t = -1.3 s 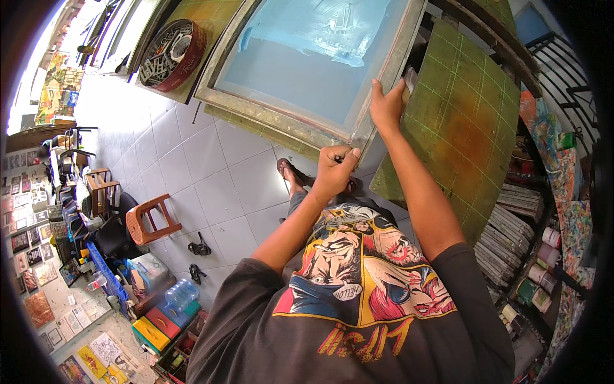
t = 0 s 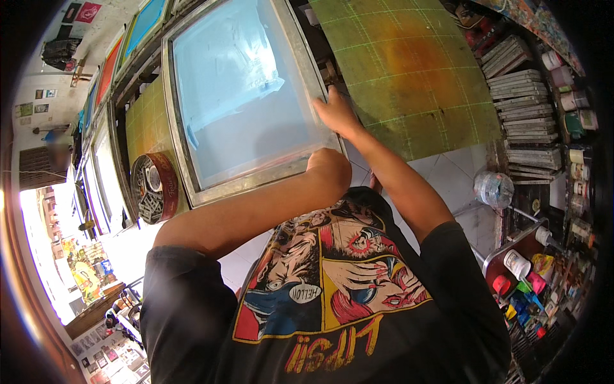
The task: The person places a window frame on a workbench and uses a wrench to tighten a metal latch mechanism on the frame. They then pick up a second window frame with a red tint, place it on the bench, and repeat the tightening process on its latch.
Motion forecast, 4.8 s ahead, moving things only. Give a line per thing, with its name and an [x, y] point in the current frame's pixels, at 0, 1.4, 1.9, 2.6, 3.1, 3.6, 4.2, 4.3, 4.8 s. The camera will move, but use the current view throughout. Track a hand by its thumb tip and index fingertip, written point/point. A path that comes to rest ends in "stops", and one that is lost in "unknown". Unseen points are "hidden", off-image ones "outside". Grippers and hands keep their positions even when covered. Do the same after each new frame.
small open-end wrench: hidden hidden [239, 217] [210, 243] [219, 240] [250, 257] [273, 268] [273, 270] [259, 259]
long metal bolt: hidden [341, 182] [341, 182] [355, 172] [356, 170] [348, 173] [350, 169] [348, 168] [355, 170]
left hand: [334, 179]/[330, 176] [317, 190]/[305, 188] [244, 220]/[245, 231] [214, 244]/[219, 250] [225, 242]/[228, 250] [255, 258]/[259, 265] [277, 271]/[281, 275] [278, 271]/[282, 278] [263, 261]/[266, 269]
right hand: [312, 100]/[330, 90] [298, 103]/[314, 99] [372, 185]/[364, 178] [359, 180]/[359, 182] [359, 177]/[358, 175] [353, 177]/[350, 179] [353, 174]/[352, 175] [353, 173]/[355, 175] [367, 169]/[362, 173]

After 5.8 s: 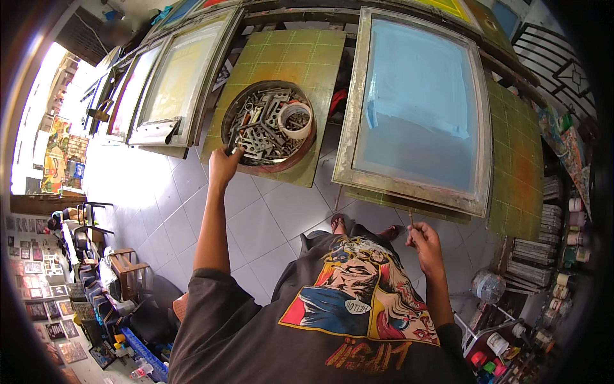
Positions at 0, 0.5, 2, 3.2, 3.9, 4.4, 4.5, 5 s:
small open-end wrench: [231, 144] [240, 145] hidden hidden hidden [317, 195] [316, 196] [324, 199]
long metal bolt: [412, 220] [325, 163] hidden hidden hidden hidden hidden hidden
left hand: [243, 149]/[236, 151] [251, 144]/[234, 144] [324, 188]/[320, 188] [324, 202]/[326, 199] [296, 195]/[292, 193] [336, 205]/[323, 210] [337, 206]/[323, 211] [330, 202]/[333, 215]
right hand: [412, 231]/[409, 229] [331, 174]/[332, 172] [465, 202]/[471, 195] [464, 180]/[484, 172] [455, 183]/[480, 171] [460, 184]/[481, 173] stops

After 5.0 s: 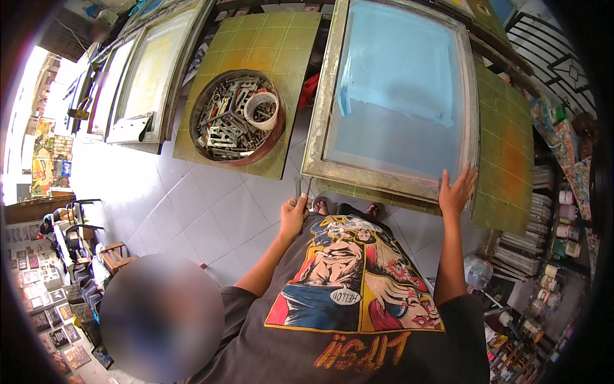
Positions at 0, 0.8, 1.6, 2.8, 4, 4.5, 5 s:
small open-end wrench: [297, 190] [300, 190] [294, 197] [253, 225] [203, 181] [200, 182] [197, 181]
left hand: [304, 193]/[308, 206] [308, 194]/[312, 203] [297, 202]/[298, 210] [257, 228]/[259, 234] [203, 186]/[204, 189] [200, 188]/[200, 191] [197, 187]/[197, 189]
right hand: [446, 171]/[470, 162] [350, 203]/[345, 201] [310, 188]/[308, 192] [304, 193]/[308, 197] [324, 191]/[321, 190] [322, 190]/[320, 189] [328, 190]/[325, 189]

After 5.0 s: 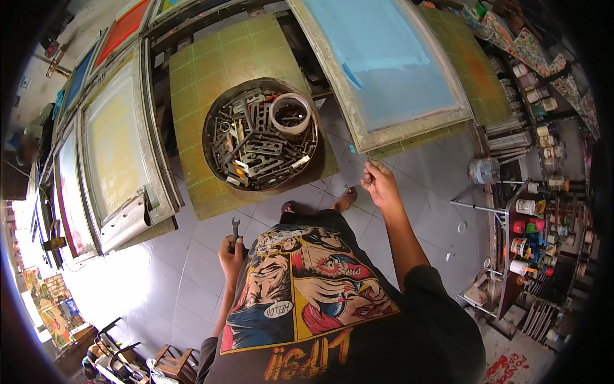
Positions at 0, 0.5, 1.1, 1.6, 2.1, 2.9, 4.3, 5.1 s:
small open-end wrench: [235, 233] [235, 231] [237, 231] [237, 231] [238, 234] [239, 236] [316, 180] [306, 119]
long metal bolt: [369, 162] [368, 166] [368, 164] [368, 166] [368, 163] [354, 164] hidden hidden
left hand: [239, 238]/[240, 241] [240, 236]/[241, 238] [242, 235]/[242, 238] [241, 236]/[241, 238] [242, 238]/[242, 240] [243, 241]/[244, 244] [326, 191]/[332, 188] [315, 117]/[312, 117]
right hand: [370, 162]/[365, 164] [367, 163]/[365, 166] [371, 163]/[362, 167] [370, 166]/[364, 167] [372, 163]/[365, 165] [346, 169]/[350, 166] [426, 158]/[428, 148] [450, 93]/[450, 92]

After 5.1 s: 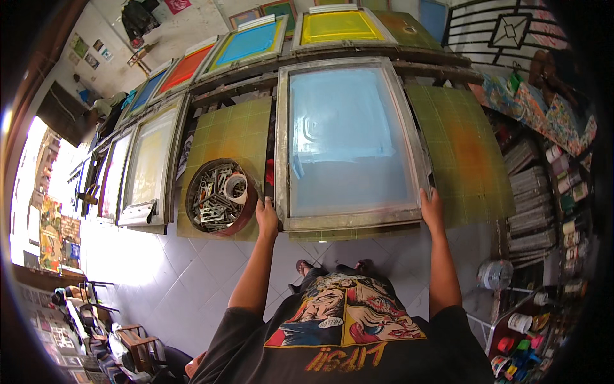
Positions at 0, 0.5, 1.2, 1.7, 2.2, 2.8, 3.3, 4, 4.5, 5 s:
blue mesh screen frame: [347, 142] [336, 146] [256, 137] [132, 297] [128, 337] [100, 317] [80, 283] [62, 232] [66, 204] [74, 196]
small open-end wrench: [262, 195] [267, 194] [225, 277] [196, 363] outside [137, 355] [107, 330] [73, 264] [74, 216] [76, 206]
left hand: [267, 195]/[270, 194] [271, 195]/[273, 202] [230, 283]/[240, 279] [201, 363]/[204, 355] outside/[202, 383] [154, 364]/[156, 360] [107, 329]/[111, 328] [74, 265]/[77, 267] [74, 218]/[76, 221] [76, 207]/[79, 209]
right hand: [422, 188]/[430, 186] [433, 178]/[432, 178] [434, 210]/[433, 202] [234, 277]/[234, 273] [153, 297]/[160, 297] [110, 282]/[115, 282] [100, 268]/[104, 269] [82, 233]/[86, 236] [79, 214]/[84, 218] [82, 208]/[86, 212]

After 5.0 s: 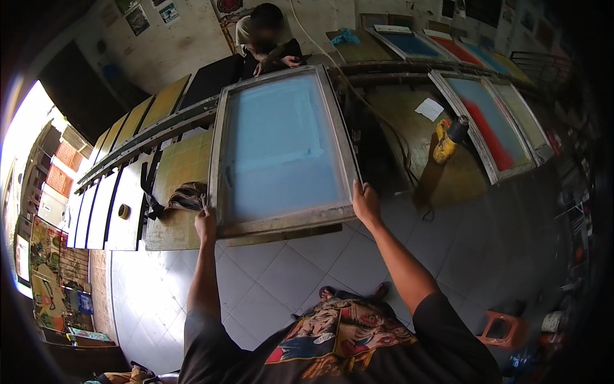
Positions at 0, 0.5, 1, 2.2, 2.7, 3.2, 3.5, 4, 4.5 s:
blue mesh screen frame: [280, 149] [282, 156] [498, 128] [498, 128] [498, 128] [498, 128] [498, 128] hidden hidden
small open-end wrench: [204, 204] [206, 201] [190, 205] [511, 256] [540, 264] [561, 226] [553, 237] [564, 219] [571, 205]
left hand: [206, 205]/[210, 213] [206, 202]/[206, 210] [192, 205]/[193, 209] [512, 260]/[509, 253] [539, 258]/[539, 259] [561, 225]/[560, 223] [563, 190]/[562, 187] [549, 142]/[548, 140] [550, 144]/[548, 141]
right hand: [354, 181]/[359, 193] [354, 180]/[361, 185] [362, 179]/[366, 174] [512, 259]/[509, 258] [541, 267]/[542, 266] [562, 228]/[561, 230] [554, 240]/[554, 244] [550, 261]/[550, 262] [573, 208]/[572, 211]

